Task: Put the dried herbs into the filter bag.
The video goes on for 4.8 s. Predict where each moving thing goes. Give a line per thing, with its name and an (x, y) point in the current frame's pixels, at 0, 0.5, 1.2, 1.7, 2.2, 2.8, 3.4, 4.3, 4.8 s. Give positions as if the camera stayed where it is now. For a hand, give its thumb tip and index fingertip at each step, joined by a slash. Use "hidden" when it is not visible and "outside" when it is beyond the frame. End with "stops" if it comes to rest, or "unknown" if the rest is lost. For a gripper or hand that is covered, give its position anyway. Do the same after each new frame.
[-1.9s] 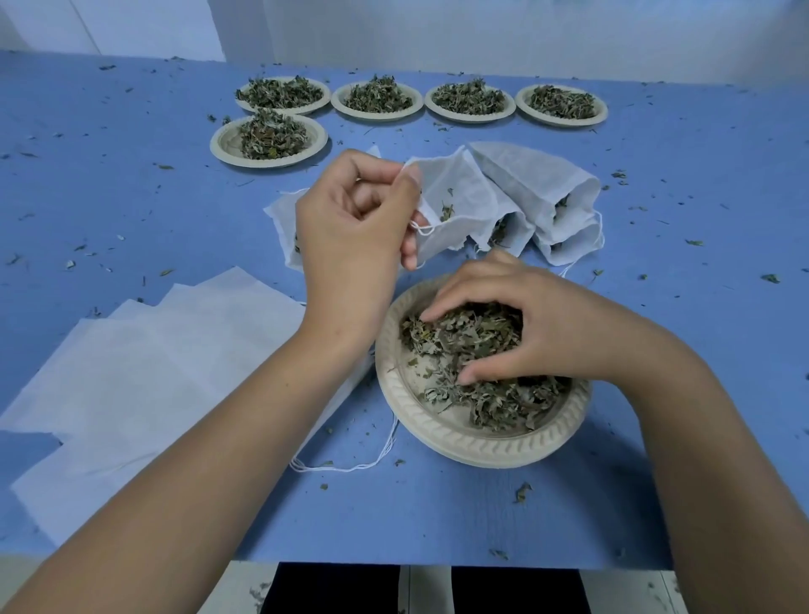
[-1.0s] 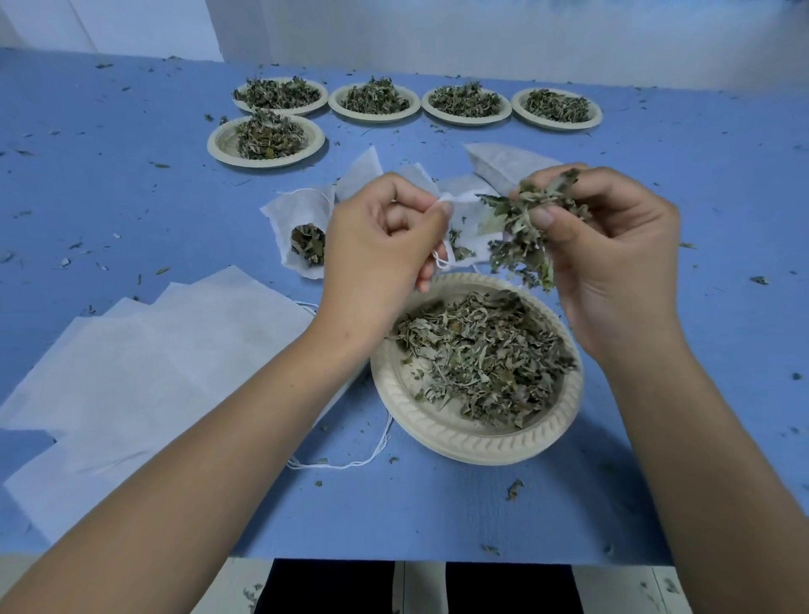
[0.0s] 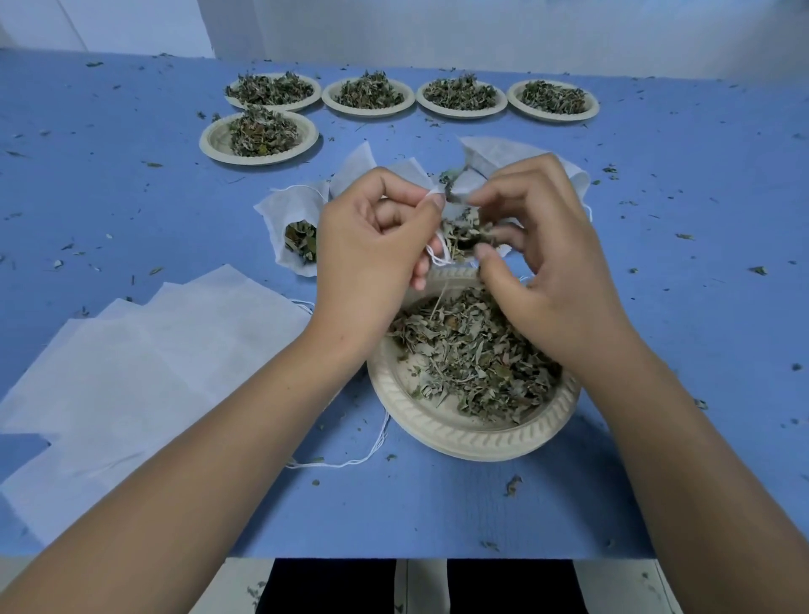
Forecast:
white drawstring filter bag: (453, 241) (454, 248) (459, 239) (450, 234) (466, 252) (470, 251) (453, 219) (467, 225) (454, 213)
clump of dried herbs: (465, 230) (462, 229) (469, 251) (465, 237) (481, 262) (482, 266) (462, 229) (467, 240) hidden
left hand: (435, 198)/(429, 217) (444, 204)/(437, 220) (448, 208)/(441, 224) (422, 190)/(418, 207) (454, 216)/(446, 232) (454, 215)/(446, 230) (417, 189)/(413, 202) (434, 195)/(427, 213) (412, 181)/(408, 202)
right hand: (478, 241)/(467, 208) (472, 241)/(470, 224) (462, 231)/(456, 239) (462, 264)/(480, 228) (475, 222)/(488, 233) (479, 219)/(488, 224) (488, 233)/(500, 198) (572, 185)/(502, 239) (427, 368)/(399, 347)

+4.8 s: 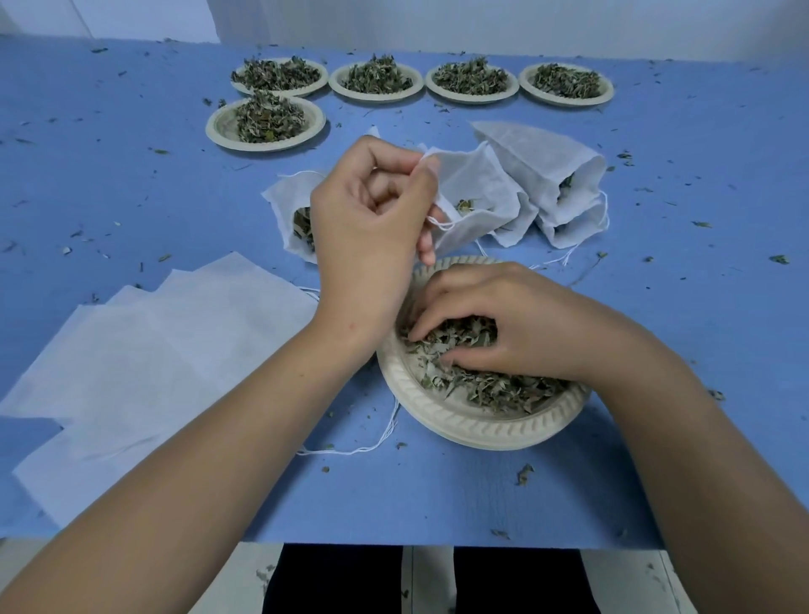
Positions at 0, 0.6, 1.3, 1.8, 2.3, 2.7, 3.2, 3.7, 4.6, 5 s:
white drawstring filter bag: (468, 196) (469, 194) (465, 237) (470, 240) (467, 226) (471, 228) (475, 230) (465, 213) (460, 203) (458, 203)
clump of dried herbs: (455, 338) (477, 248) (481, 238) (483, 245) (477, 230) (479, 235) (492, 243) (474, 221) (459, 216) (456, 214)
left hand: (425, 163)/(421, 185) (431, 172)/(427, 188) (456, 192)/(451, 209) (467, 198)/(459, 216) (443, 181)/(439, 201) (454, 185)/(445, 207) (447, 176)/(443, 194) (439, 165)/(433, 181) (418, 160)/(412, 179) (415, 161)/(411, 178)
right hand: (438, 357)/(409, 335) (485, 248)/(485, 227) (485, 242)/(465, 224) (492, 230)/(478, 239) (466, 250)/(481, 210) (481, 222)/(483, 207) (527, 194)/(466, 223) (513, 199)/(475, 220) (456, 331)/(440, 307) (477, 304)/(468, 287)

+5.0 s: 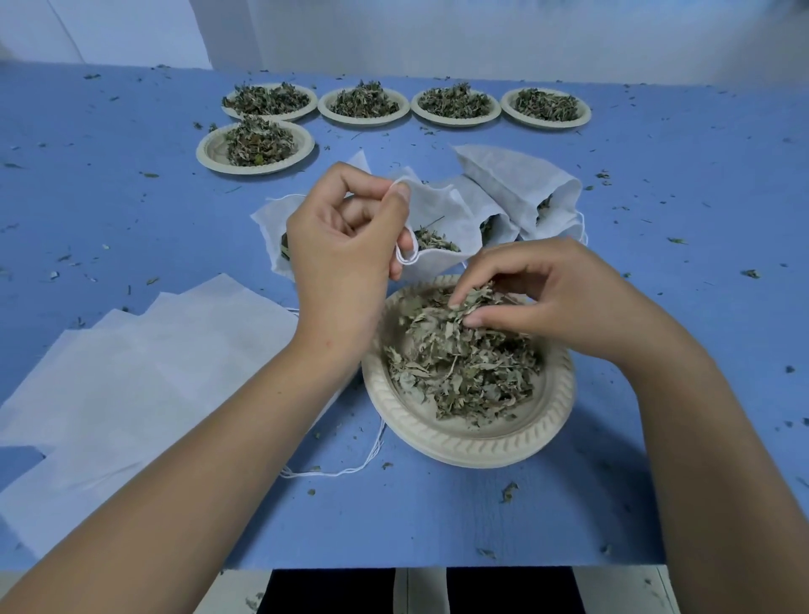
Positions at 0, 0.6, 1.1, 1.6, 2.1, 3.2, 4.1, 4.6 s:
white drawstring filter bag: (437, 228) (451, 264) (454, 270) (442, 264) (449, 233) (449, 240) (449, 242) (448, 248)
clump of dried herbs: (465, 317) (472, 264) (467, 275) (444, 261) (454, 238) (445, 240) (448, 244) (450, 245)
left hand: (396, 189)/(392, 206) (445, 219)/(440, 234) (450, 226)/(446, 238) (440, 216)/(438, 230) (415, 198)/(417, 214) (425, 205)/(429, 218) (427, 207)/(427, 223) (427, 210)/(428, 228)
right hand: (458, 324)/(449, 307) (465, 259)/(453, 238) (471, 275)/(451, 264) (447, 262)/(446, 250) (462, 253)/(467, 227) (467, 261)/(451, 257) (456, 257)/(465, 252) (436, 256)/(437, 270)

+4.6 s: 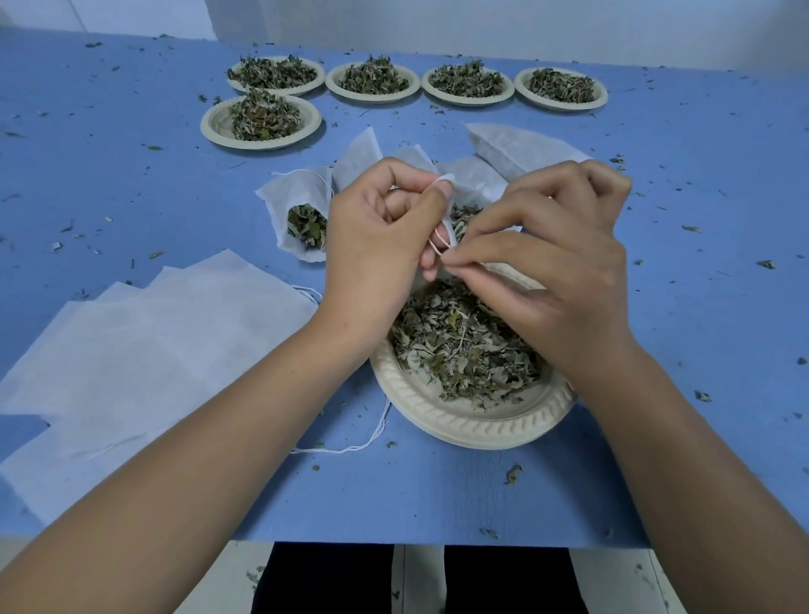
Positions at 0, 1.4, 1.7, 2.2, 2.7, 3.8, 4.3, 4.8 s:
white drawstring filter bag: (460, 225) (456, 212) (458, 208) (459, 220) (477, 245) (410, 164) (456, 223) (459, 249)
clump of dried herbs: (463, 222) (447, 213) (455, 191) hidden hidden hidden hidden hidden
clump of dried herbs: hidden hidden hidden hidden hidden (478, 304) (482, 310) (474, 243)
left hand: (439, 185)/(440, 204) (429, 170)/(427, 183) (419, 163)/(418, 178) (448, 184)/(444, 200) (473, 205)/(473, 214) (352, 110)/(354, 127) (434, 191)/(434, 205) (468, 203)/(468, 214)
right hand: (448, 232)/(448, 247) (466, 233)/(459, 223) (493, 212)/(490, 218) (455, 243)/(459, 253) (436, 284)/(435, 246) (477, 299)/(481, 252) (462, 326)/(452, 317) (468, 246)/(467, 242)

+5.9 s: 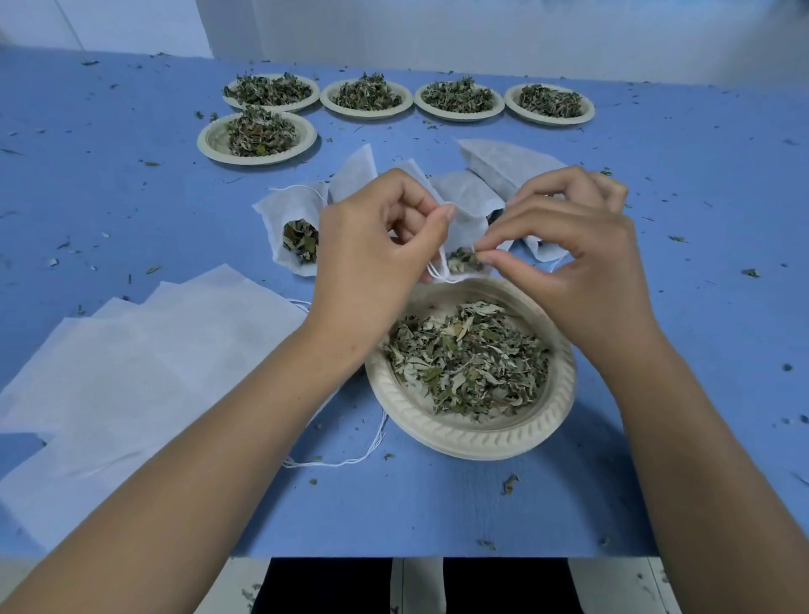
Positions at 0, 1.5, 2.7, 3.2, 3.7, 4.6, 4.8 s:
white drawstring filter bag: (460, 251) (460, 239) (455, 258) (452, 259) (459, 241) (447, 226) (444, 223)
clump of dried herbs: (470, 329) (466, 326) (473, 255) (457, 250) (451, 248) hidden hidden
clump of dried herbs: hidden hidden hidden hidden (462, 339) (457, 328) (461, 306)
left hand: (448, 204)/(437, 222) (434, 195)/(423, 215) (440, 199)/(428, 221) (447, 203)/(432, 223) (438, 199)/(427, 220) (414, 177)/(406, 201) (407, 174)/(403, 198)
right hand: (474, 244)/(482, 247) (445, 346)/(429, 320) (500, 257)/(479, 252) (466, 259)/(462, 247) (524, 245)/(484, 255) (435, 348)/(423, 328) (463, 311)/(450, 285)

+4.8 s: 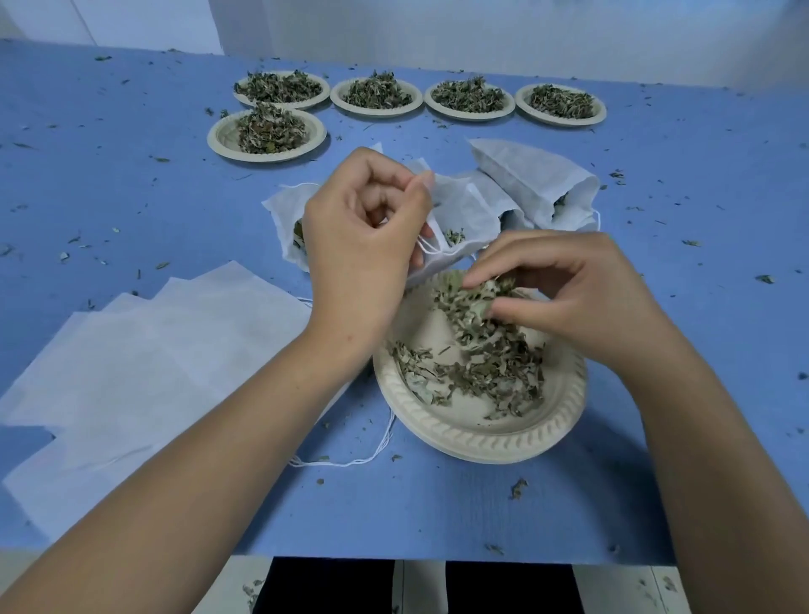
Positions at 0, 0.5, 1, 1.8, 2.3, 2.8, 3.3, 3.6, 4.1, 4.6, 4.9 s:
white drawstring filter bag: (458, 223) (466, 245) (468, 253) (476, 240) (467, 234) (478, 250) (460, 230) (461, 227) (455, 226) (469, 260) (471, 262)
clump of dried herbs: (473, 308) (497, 237) (490, 256) (476, 254) (465, 245) (469, 248) hidden hidden hidden hidden hidden
clump of dried herbs: hidden (496, 360) (496, 360) (496, 360) (496, 360) (496, 360) (473, 353) (466, 347) (474, 309) (487, 252) (487, 252)
left hand: (421, 173)/(417, 197) (454, 201)/(444, 221) (454, 201)/(443, 221) (450, 198)/(440, 220) (440, 187)/(433, 210) (463, 202)/(452, 219) (429, 186)/(424, 210) (428, 186)/(423, 210) (422, 182)/(420, 205) (464, 205)/(452, 223) (465, 209)/(452, 228)
right hand: (475, 313)/(463, 287) (497, 240)/(522, 215) (487, 262)/(483, 226) (506, 236)/(495, 256) (464, 264)/(488, 262) (522, 243)/(494, 268) (459, 346)/(484, 381) (461, 399)/(428, 335) (478, 319)/(467, 296) (475, 265)/(480, 244) (472, 266)/(489, 232)

